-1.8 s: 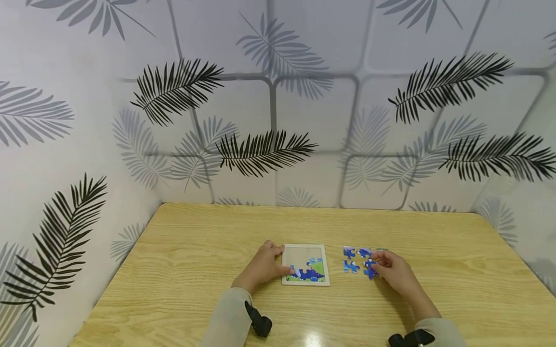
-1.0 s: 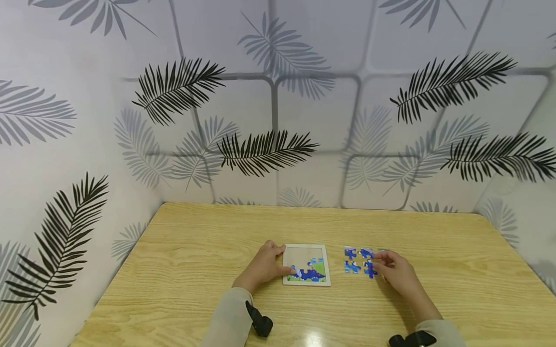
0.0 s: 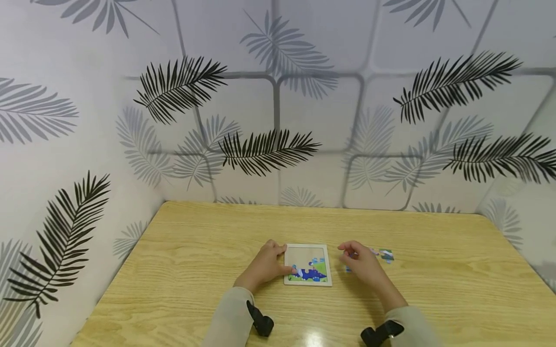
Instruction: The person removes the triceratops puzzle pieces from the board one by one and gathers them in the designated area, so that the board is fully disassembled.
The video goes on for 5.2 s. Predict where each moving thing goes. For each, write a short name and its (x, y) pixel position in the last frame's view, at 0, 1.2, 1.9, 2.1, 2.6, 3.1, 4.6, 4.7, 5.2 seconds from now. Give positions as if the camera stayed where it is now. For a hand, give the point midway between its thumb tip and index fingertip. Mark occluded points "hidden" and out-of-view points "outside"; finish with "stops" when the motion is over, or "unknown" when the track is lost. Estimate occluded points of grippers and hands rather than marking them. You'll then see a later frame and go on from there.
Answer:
light blue and green puzzle piece: (319, 263) (316, 262) (317, 262) (322, 259) (351, 257) (384, 261) (386, 269) stops
right hand: (336, 246) (313, 256) (316, 251) (320, 250) (347, 249) (376, 252) (383, 255) (383, 255) (372, 252)

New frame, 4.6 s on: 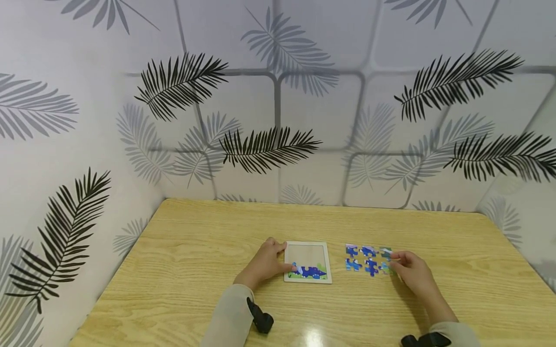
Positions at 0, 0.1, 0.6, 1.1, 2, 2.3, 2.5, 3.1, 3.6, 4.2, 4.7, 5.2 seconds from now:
green and blue corner puzzle piece: (293, 274) (293, 274) (293, 274) (293, 274) (294, 271) (293, 270) (293, 270) (294, 269) (314, 267) (355, 287) stops
right hand: (383, 253) (383, 253) (372, 250) (329, 253) (294, 260) (294, 262) (294, 260) (296, 259) (315, 255) (352, 273) stops

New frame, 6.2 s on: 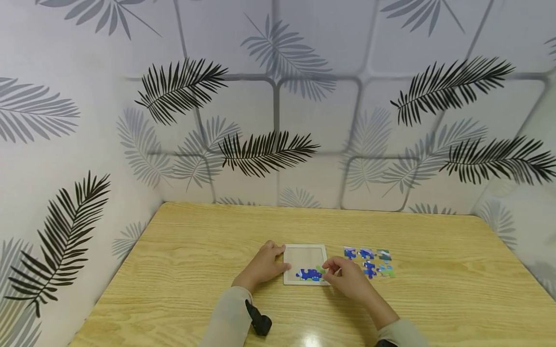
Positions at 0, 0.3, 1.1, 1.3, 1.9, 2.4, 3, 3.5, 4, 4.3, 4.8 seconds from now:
dark blue edge puzzle piece: (307, 276) (305, 275) (306, 275) (306, 274) (306, 274) (314, 271) (352, 276) (374, 288) stops
right hand: (321, 264) (308, 263) (304, 266) (304, 267) (306, 265) (315, 260) (349, 265) (368, 273) (369, 273) (369, 273) (361, 266)

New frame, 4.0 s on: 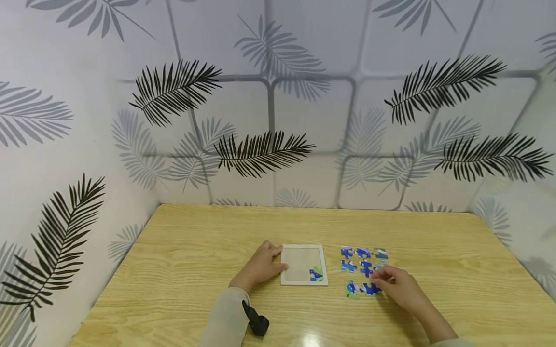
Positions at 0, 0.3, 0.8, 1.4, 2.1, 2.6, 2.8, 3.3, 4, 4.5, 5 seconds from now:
blue and green corner puzzle piece with tail: (316, 276) (316, 276) (316, 276) (316, 276) (315, 276) (316, 274) (316, 273) (321, 272) (374, 275) (391, 286) (390, 288)
right hand: (365, 271) (366, 271) (357, 265) (324, 257) (312, 263) (313, 264) (313, 263) (320, 256) (369, 266) (384, 272) (384, 273)

